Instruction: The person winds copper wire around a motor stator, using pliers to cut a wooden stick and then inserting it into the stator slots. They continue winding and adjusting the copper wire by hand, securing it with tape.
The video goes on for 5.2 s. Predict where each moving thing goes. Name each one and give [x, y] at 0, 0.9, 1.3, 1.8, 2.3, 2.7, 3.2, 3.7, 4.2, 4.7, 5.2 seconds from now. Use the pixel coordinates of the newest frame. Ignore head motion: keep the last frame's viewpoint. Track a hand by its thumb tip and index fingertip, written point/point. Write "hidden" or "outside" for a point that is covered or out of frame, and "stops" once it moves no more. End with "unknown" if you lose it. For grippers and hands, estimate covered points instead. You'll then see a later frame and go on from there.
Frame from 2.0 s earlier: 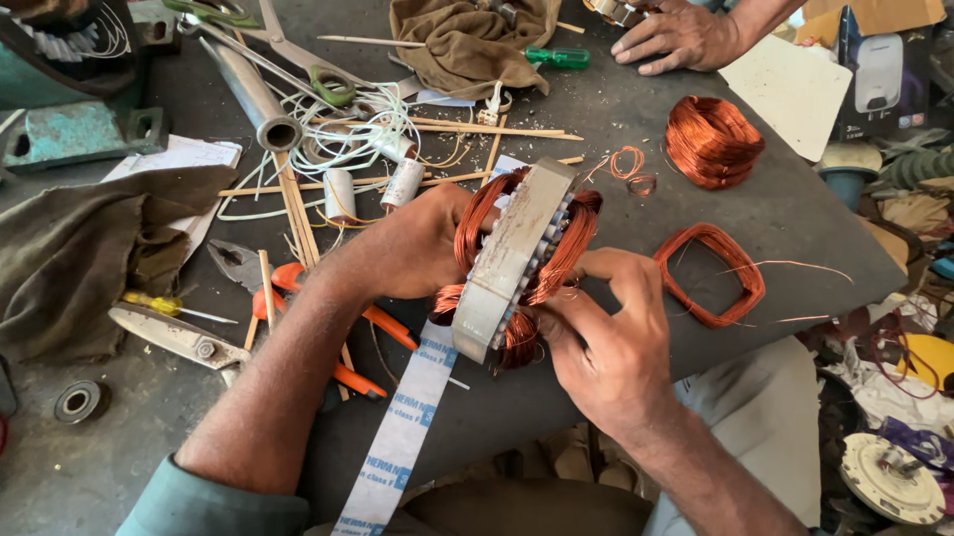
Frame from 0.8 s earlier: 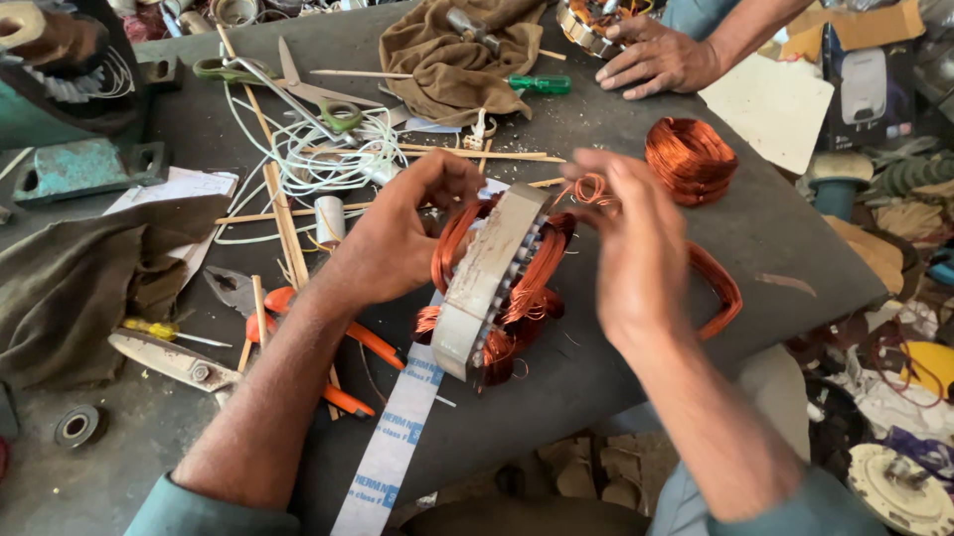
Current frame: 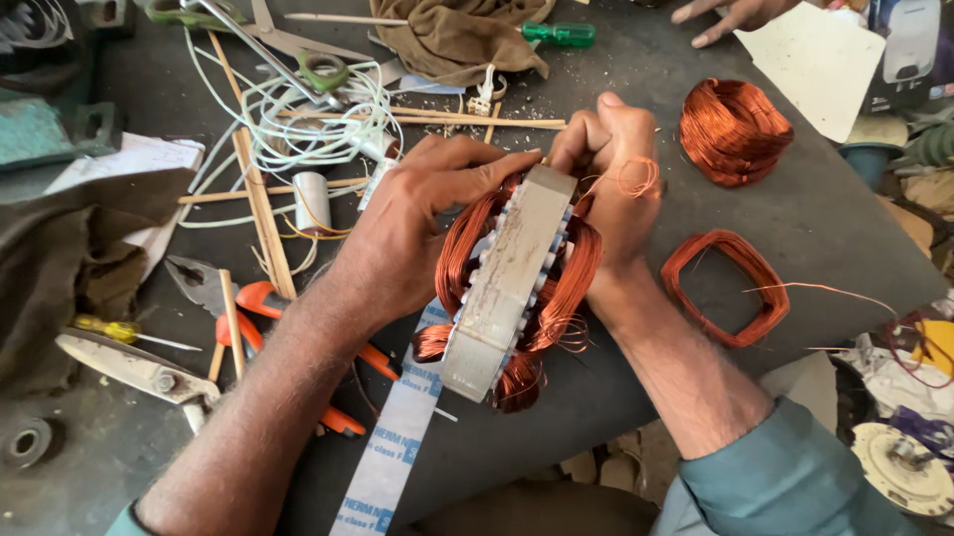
left hand: [512, 227]/[536, 152] [482, 296]/[495, 232] [486, 294]/[500, 247] [494, 287]/[517, 216] [497, 279]/[507, 201] [491, 279]/[476, 239] [484, 258]/[485, 213] [510, 275]/[507, 162] [508, 269]/[507, 178] [506, 261]/[528, 172] [502, 270]/[524, 165]
right hand: [624, 102]/[578, 167] [544, 331]/[578, 283] [545, 303]/[557, 281] [558, 296]/[547, 271] [545, 302]/[570, 272] [553, 300]/[594, 269] [559, 301]/[575, 278] [559, 295]/[571, 277] [561, 286]/[615, 233] [556, 292]/[602, 181] [580, 279]/[599, 184]

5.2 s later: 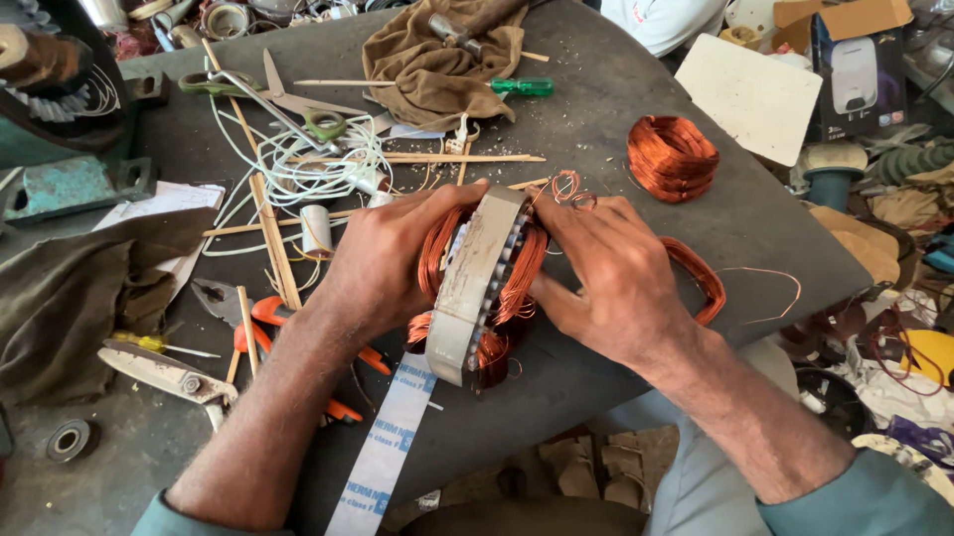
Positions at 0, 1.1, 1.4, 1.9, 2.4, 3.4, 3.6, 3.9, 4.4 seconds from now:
motor stator with copper windings: [479, 283] [473, 282] [476, 280] [479, 294] [487, 300] [537, 195] [504, 213] [503, 241] [481, 247]
left hand: [472, 274]/[481, 184] [454, 316]/[474, 146] [415, 209]/[408, 132] [530, 352]/[422, 292] [524, 359]/[419, 306] [571, 211]/[516, 109] [551, 224]/[489, 130] [505, 200]/[484, 173] [463, 272]/[467, 263]
right hand: [538, 278]/[542, 196] [575, 292]/[596, 252] [582, 294]/[607, 248] [573, 319]/[603, 268] [584, 316]/[628, 272] [590, 268]/[594, 227] [559, 303]/[533, 269] [552, 324]/[523, 299] [547, 301]/[522, 279]

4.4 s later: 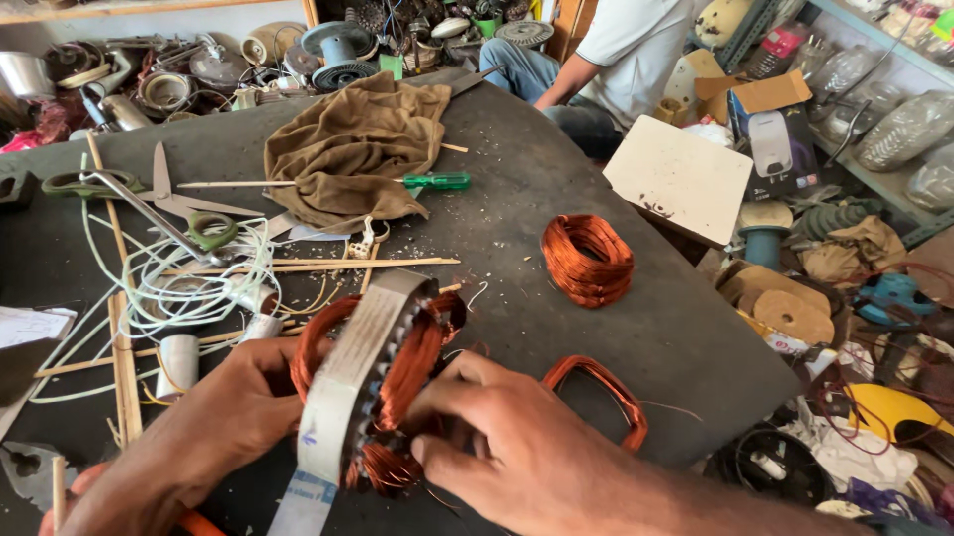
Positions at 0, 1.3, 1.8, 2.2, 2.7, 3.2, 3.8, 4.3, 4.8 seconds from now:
motor stator with copper windings: [367, 375] [359, 376] [360, 366] [362, 356] [359, 359] [361, 366] [332, 362] [311, 363] [360, 362]
left hand: [350, 403]/[360, 386] [330, 367]/[347, 334] [316, 355]/[346, 365] [326, 374]/[337, 370] [330, 365]/[337, 387] [325, 375]/[341, 396] [314, 390]/[327, 408] [315, 386]/[334, 392] [315, 393]/[338, 393]
right hand: [422, 458]/[401, 424] [405, 459]/[386, 419] [429, 412]/[413, 401] [437, 408]/[416, 387] [429, 416]/[407, 397] [425, 450]/[385, 428] outside outside [423, 407]/[409, 399]

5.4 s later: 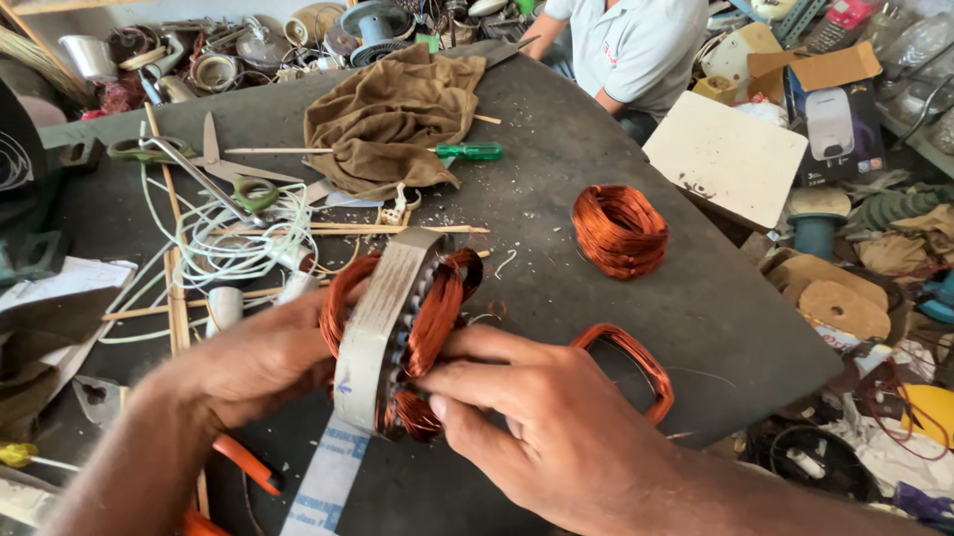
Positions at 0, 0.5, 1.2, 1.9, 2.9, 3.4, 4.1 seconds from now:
left hand: [368, 346]/[402, 277] [389, 353]/[425, 310] [380, 345]/[413, 291] [372, 345]/[405, 313] [376, 345]/[414, 278] [394, 337]/[424, 287] [394, 334]/[418, 274]
right hand: [440, 416]/[422, 390] [462, 387]/[451, 367] [470, 452]/[418, 391] [496, 432]/[481, 391] [472, 458]/[439, 403] [461, 449]/[429, 385] [477, 414]/[441, 389]

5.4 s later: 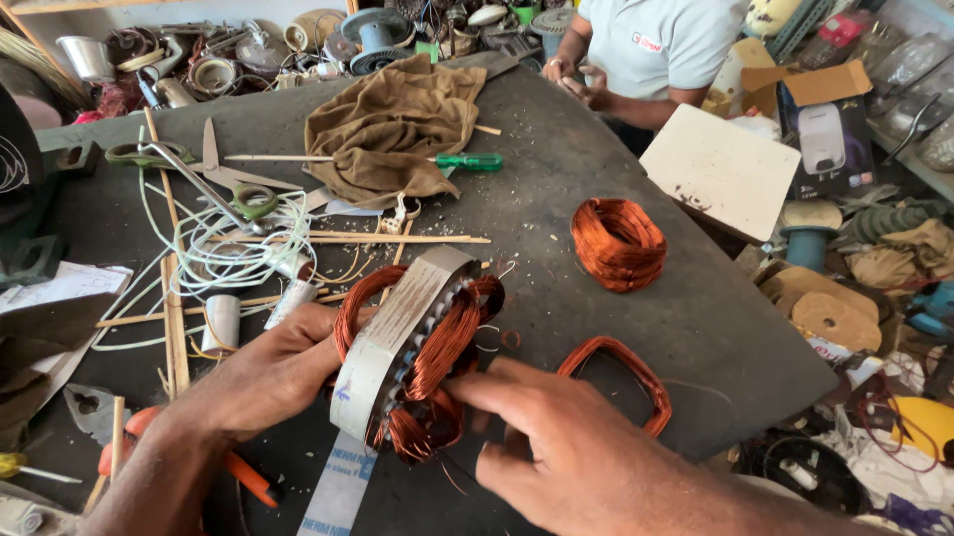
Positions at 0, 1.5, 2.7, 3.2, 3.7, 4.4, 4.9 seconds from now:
motor stator with copper windings: [405, 347] [391, 346] [382, 341] [377, 343] [382, 342] [379, 343] [386, 337]
left hand: [373, 336]/[397, 372] [371, 377]/[372, 380] [371, 380]/[375, 326] [381, 390]/[393, 297] [378, 388]/[395, 309] [355, 382]/[378, 295] [351, 373]/[378, 346]
right hand: [484, 460]/[448, 393] [476, 422]/[443, 401] [439, 385]/[426, 359] [421, 381]/[398, 318] [427, 390]/[409, 330] [430, 386]/[402, 333] [439, 386]/[405, 377]

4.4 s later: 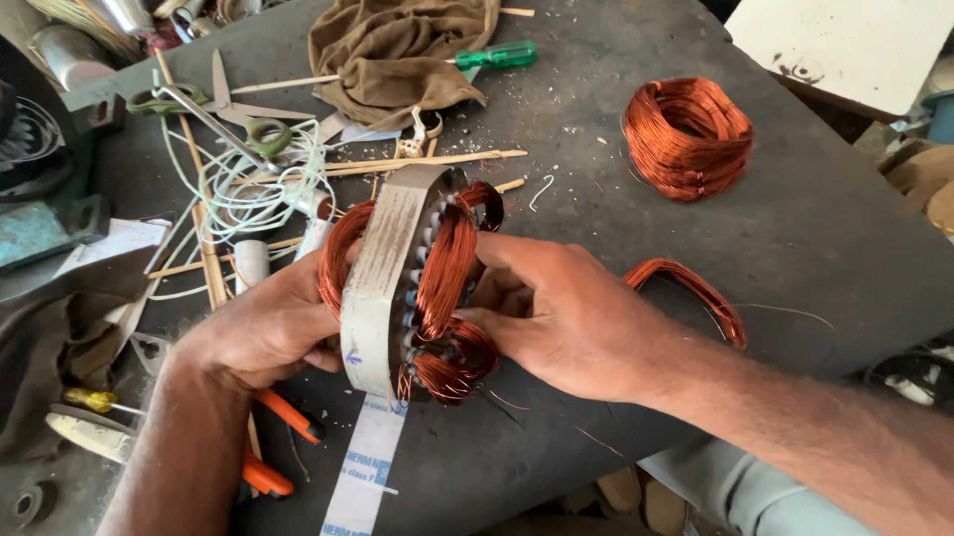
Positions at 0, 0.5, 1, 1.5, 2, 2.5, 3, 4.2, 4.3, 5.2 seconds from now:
motor stator with copper windings: [400, 281] [407, 275] [416, 274] [417, 279] [418, 273] [410, 271] [402, 272] [416, 274] stops
left hand: [380, 323]/[402, 230] [377, 314]/[404, 284] [388, 303]/[394, 316] [398, 298]/[405, 311] [392, 290]/[410, 300] [404, 326]/[416, 212] [392, 311]/[397, 249] [404, 310]/[384, 314] [403, 305]/[382, 314] [403, 308]/[407, 287]
right hand: [453, 326]/[421, 269] [464, 326]/[429, 317] [468, 337]/[441, 351] [496, 322]/[452, 309] [463, 328]/[457, 311] [453, 311]/[449, 290] [459, 331]/[472, 318] [446, 330]/[482, 327] [453, 331]/[480, 329] [450, 329]/[473, 314]

